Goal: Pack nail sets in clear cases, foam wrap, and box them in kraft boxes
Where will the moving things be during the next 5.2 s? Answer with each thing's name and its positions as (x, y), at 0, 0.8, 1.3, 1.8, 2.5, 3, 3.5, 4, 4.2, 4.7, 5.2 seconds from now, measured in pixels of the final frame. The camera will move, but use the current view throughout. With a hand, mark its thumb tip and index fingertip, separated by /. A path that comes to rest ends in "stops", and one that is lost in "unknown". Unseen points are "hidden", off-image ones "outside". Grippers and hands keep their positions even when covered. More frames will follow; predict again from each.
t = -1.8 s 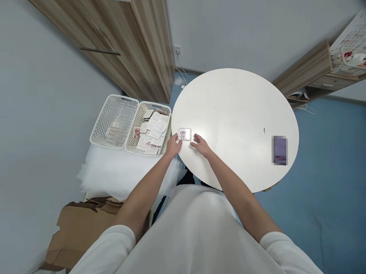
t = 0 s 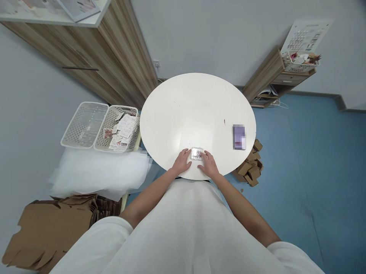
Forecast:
white foam wrap sheet: (196, 146) (197, 146) (197, 147) (195, 147) (195, 147) (191, 153) (190, 150) stops
left hand: (190, 163)/(192, 152) (188, 164)/(193, 159) (192, 158)/(194, 155) (188, 148)/(188, 144) (192, 157)/(194, 149) (187, 165)/(189, 156) (182, 153)/(184, 152) (178, 147)/(175, 149) (177, 147)/(176, 146) (188, 159)/(192, 151) (191, 165)/(196, 155)
right hand: (199, 166)/(200, 154) (196, 168)/(197, 159) (203, 158)/(200, 155) (203, 147)/(201, 149) (202, 154)/(202, 146) (193, 166)/(191, 157) (193, 151)/(193, 151) (203, 149)/(201, 148) (204, 148)/(202, 146) (200, 150)/(204, 146) (203, 154)/(205, 154)

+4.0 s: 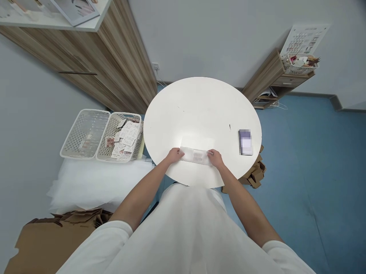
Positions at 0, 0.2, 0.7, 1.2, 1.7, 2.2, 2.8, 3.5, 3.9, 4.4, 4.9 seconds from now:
left hand: (184, 154)/(181, 156) (183, 154)/(181, 153) (195, 166)/(199, 158) (199, 172)/(203, 161) (200, 171)/(206, 159) (191, 167)/(184, 156) (191, 158)/(190, 158) (199, 161)/(196, 161) (200, 168)/(201, 167) (197, 166)/(201, 158) (197, 168)/(199, 159)
right hand: (209, 155)/(207, 154) (210, 155)/(209, 152) (207, 157)/(210, 152) (210, 160)/(211, 161) (208, 167)/(205, 163) (203, 165)/(204, 156) (204, 167)/(203, 157) (200, 164)/(199, 158) (202, 160)/(202, 156) (204, 164)/(204, 156) (201, 166)/(199, 154)

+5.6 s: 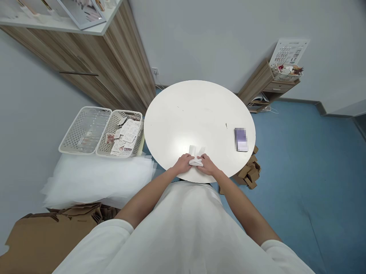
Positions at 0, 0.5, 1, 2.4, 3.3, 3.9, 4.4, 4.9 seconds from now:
white foam wrap sheet: (196, 157) (197, 153) (196, 151) (155, 129) stops
kraft cardboard mailer box: (46, 244) (46, 244) (46, 244) (46, 244) (46, 244) (46, 244) (46, 244) (58, 251)
left hand: (192, 166)/(195, 159) (190, 155)/(189, 151) (190, 156)/(187, 151) (154, 140)/(150, 133) (156, 146)/(152, 138) (163, 171)/(162, 164) (96, 224)/(93, 218) (88, 255)/(77, 253)
right hand: (198, 167)/(196, 162) (200, 156)/(204, 151) (207, 161)/(209, 155) (155, 136)/(161, 129) (168, 146)/(171, 139) (169, 165)/(169, 164) (114, 207)/(112, 203) (89, 211)/(85, 209)

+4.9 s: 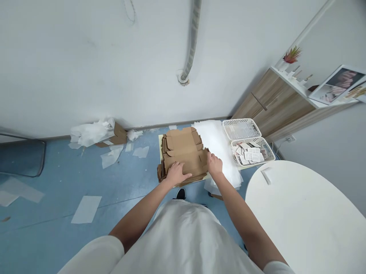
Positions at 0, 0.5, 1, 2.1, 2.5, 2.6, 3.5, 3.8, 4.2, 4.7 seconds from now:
kraft cardboard mailer box: (184, 153) (185, 153) (184, 151) (193, 153) (235, 159) (248, 169) (300, 250) (300, 246) (301, 247) (293, 244)
left hand: (191, 174)/(185, 164) (191, 176)/(186, 167) (184, 171)/(185, 170) (181, 168)/(174, 154) (203, 166)/(203, 160) (215, 172)/(216, 167) (276, 226)/(280, 226) (276, 221)/(278, 220) (276, 227)/(280, 218) (270, 245)/(280, 244)
right hand: (209, 161)/(209, 158) (211, 159)/(211, 159) (199, 168)/(200, 166) (219, 162)/(219, 150) (271, 192)/(274, 183) (282, 204)/(285, 195) outside outside outside (323, 268)/(315, 263)

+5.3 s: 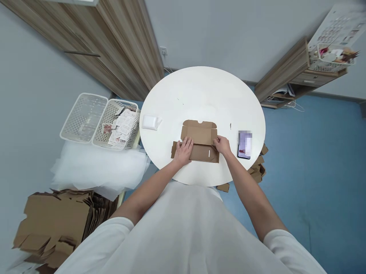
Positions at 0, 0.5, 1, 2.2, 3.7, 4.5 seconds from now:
left hand: (190, 160)/(194, 141) (190, 163)/(190, 140) (178, 156)/(174, 146) (181, 156)/(180, 153) (189, 167)/(187, 144) (190, 165)/(187, 152)
right hand: (214, 140)/(214, 141) (203, 162)/(205, 142) (202, 162)/(203, 144) (201, 169)/(201, 148) (210, 156)/(212, 155) (209, 161)/(213, 155)

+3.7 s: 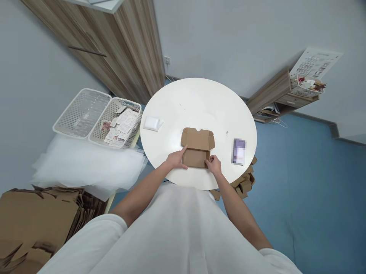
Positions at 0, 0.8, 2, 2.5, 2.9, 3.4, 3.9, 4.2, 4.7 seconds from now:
white foam wrap sheet: (152, 123) (152, 123) (152, 123) (152, 123) (154, 123) (166, 140) (205, 153) (208, 153) (209, 152)
kraft cardboard mailer box: (197, 149) (198, 147) (207, 142) stops
left hand: (187, 169)/(186, 147) (188, 167)/(186, 155) (185, 159)/(180, 149) (149, 131)/(143, 125) (149, 129)/(150, 123) (162, 143)/(163, 138) (196, 155)/(196, 149) (197, 154)/(199, 147) (195, 157)/(199, 150)
right hand: (207, 160)/(209, 159) (207, 164)/(210, 159) (207, 166)/(209, 159) (163, 138)/(167, 133) unknown

